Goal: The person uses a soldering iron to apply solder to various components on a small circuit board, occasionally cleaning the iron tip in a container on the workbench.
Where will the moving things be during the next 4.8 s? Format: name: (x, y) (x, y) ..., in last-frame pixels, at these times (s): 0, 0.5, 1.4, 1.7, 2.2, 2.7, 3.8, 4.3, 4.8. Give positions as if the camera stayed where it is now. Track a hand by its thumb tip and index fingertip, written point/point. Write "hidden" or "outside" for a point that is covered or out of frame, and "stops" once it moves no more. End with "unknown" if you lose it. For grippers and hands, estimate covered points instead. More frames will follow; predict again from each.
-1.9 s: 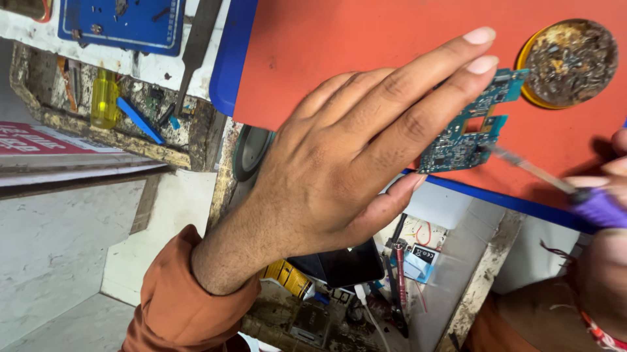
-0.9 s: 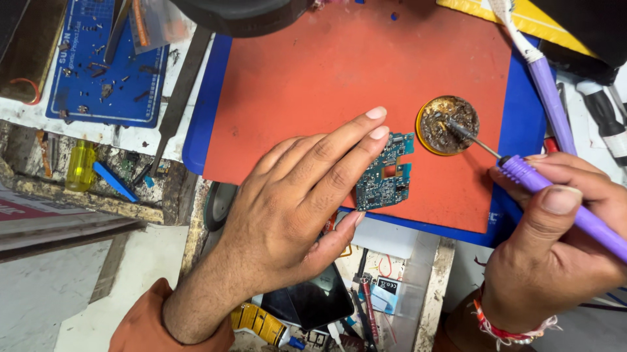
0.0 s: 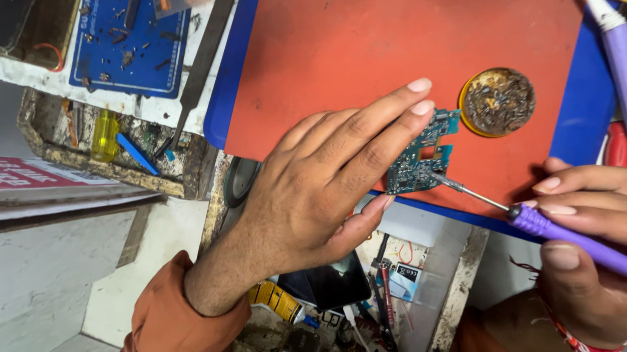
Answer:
purple soldering iron: (539, 224) (530, 221) (524, 218) stops
right hand: (576, 250)/(566, 227) (546, 244)/(541, 226) (541, 244)/(537, 222) (542, 243)/(538, 221) (540, 244)/(537, 223) stops

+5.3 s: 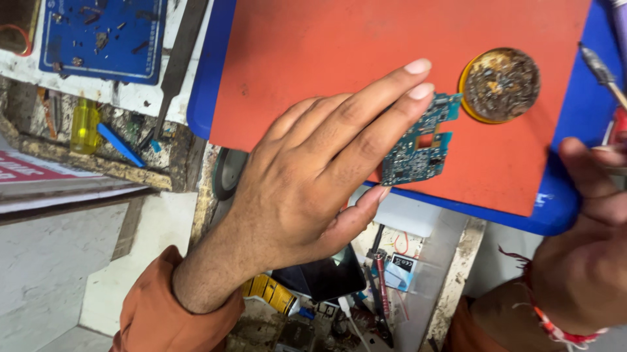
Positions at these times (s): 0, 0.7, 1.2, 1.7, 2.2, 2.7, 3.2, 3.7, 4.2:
purple soldering iron: (615, 91) outside outside (615, 132) (545, 216) (523, 205) (521, 199) stops
small green circuit board: (417, 143) (417, 151) (415, 151) (418, 150) (423, 151) (428, 147) stops
left hand: (372, 189)/(412, 102) (382, 205)/(415, 96) (380, 206)/(413, 95) (377, 204)/(414, 94) (375, 205)/(418, 95) (390, 202)/(422, 95) (392, 197)/(423, 91) (395, 197)/(426, 93) (395, 193)/(421, 97)
right hand: (611, 208)/(591, 179) outside outside outside (574, 234)/(585, 204) (540, 217)/(540, 190) (530, 210)/(535, 186) stops

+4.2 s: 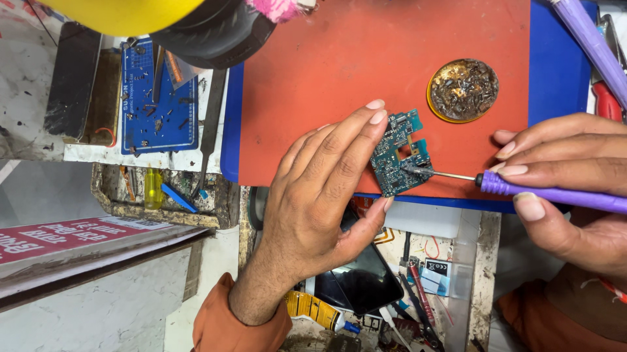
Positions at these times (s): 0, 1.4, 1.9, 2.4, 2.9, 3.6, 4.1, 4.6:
purple soldering iron: (505, 184) (560, 119) (524, 111) (529, 175) (501, 181) stops
right hand: (518, 194)/(509, 171) (585, 139)/(573, 127) (539, 134)/(549, 122) (560, 175)/(550, 156) (517, 188)/(512, 165) (513, 190)/(508, 168) stops

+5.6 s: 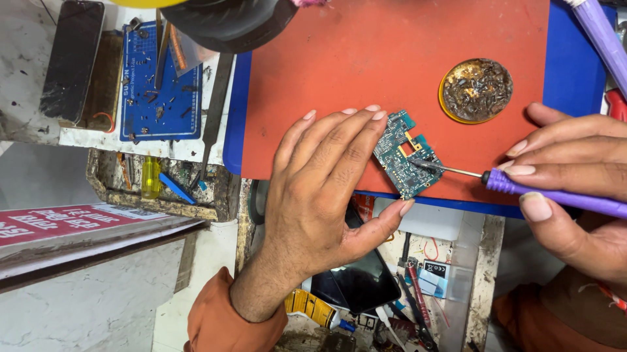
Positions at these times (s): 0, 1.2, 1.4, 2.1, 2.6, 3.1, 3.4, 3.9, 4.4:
purple soldering iron: (509, 184) (508, 182) (509, 185) (507, 185) (509, 186) (510, 184) (511, 183) (536, 160) (594, 265)
small green circuit board: (405, 154) (402, 154) (402, 154) (400, 154) (400, 153) (399, 151) (399, 152) (394, 144) (381, 135)
left hand: (404, 203)/(379, 119) (406, 200)/(372, 116) (406, 200)/(373, 116) (407, 201)/(371, 119) (407, 204)/(370, 119) (406, 200)/(367, 117) (406, 200)/(367, 116) (391, 197)/(367, 110) (380, 181)/(344, 96)
right hand: (524, 193)/(520, 171) (524, 192)/(523, 172) (524, 193)/(522, 172) (523, 193)/(528, 178) (530, 193)/(528, 178) (541, 191)/(528, 184) (546, 185)/(522, 182) (566, 178)/(545, 163) (597, 265)/(617, 247)

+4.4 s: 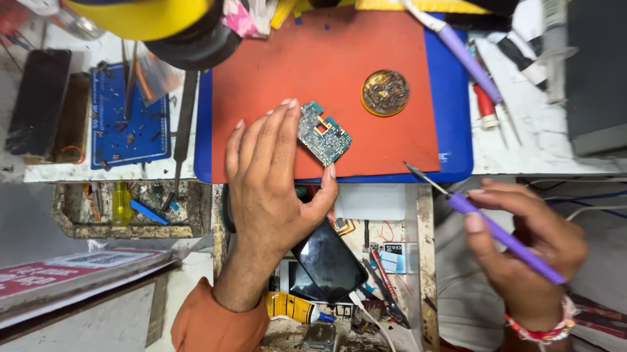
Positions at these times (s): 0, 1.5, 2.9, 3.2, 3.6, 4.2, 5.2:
purple soldering iron: (468, 209) (494, 209) (446, 99) (472, 119) (457, 171) (457, 174) (453, 166)
small green circuit board: (321, 133) (345, 149) (352, 134) (354, 139) (354, 149) (347, 148) (353, 123)
left hand: (325, 169)/(291, 105) (336, 190)/(327, 116) (355, 177)/(330, 107) (352, 177)/(333, 109) (351, 184)/(335, 118) (354, 187)/(326, 113) (348, 162)/(350, 86)
right hand: (470, 209)/(479, 195) (491, 214)/(503, 202) (457, 107)/(464, 94) (470, 132)/(473, 115) (460, 180)/(465, 161) (454, 177)/(450, 160) (452, 170)/(455, 154)

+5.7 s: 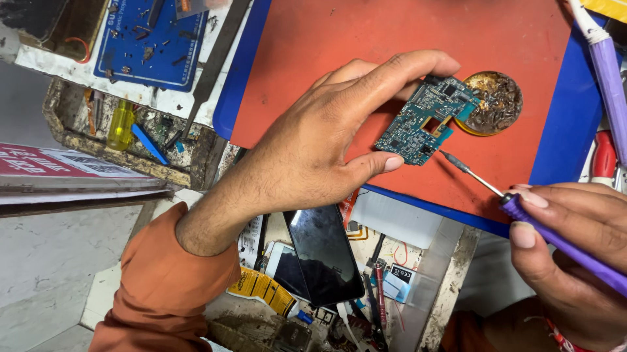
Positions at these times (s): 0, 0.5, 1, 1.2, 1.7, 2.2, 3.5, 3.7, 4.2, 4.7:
purple soldering iron: (523, 215) (518, 213) (517, 212) (519, 213) (526, 208) (548, 210) (544, 211) (540, 210) (529, 202) (526, 199)
left hand: (401, 171)/(437, 73) (399, 168)/(440, 67) (393, 168)/(435, 68) (391, 169)/(435, 71) (391, 170)/(435, 70) (397, 168)/(436, 64) (395, 165)/(424, 56) (391, 163)/(429, 57) (384, 165)/(434, 61) (384, 163)/(436, 64)
right hand: (514, 221)/(533, 202) (511, 222)/(529, 201) (513, 223)/(529, 202) (513, 222)/(531, 202) (522, 221)/(538, 204) (544, 221)/(563, 204) (551, 224)/(560, 211) (550, 220)/(558, 209) (537, 214)/(549, 201) (534, 213)/(546, 202)

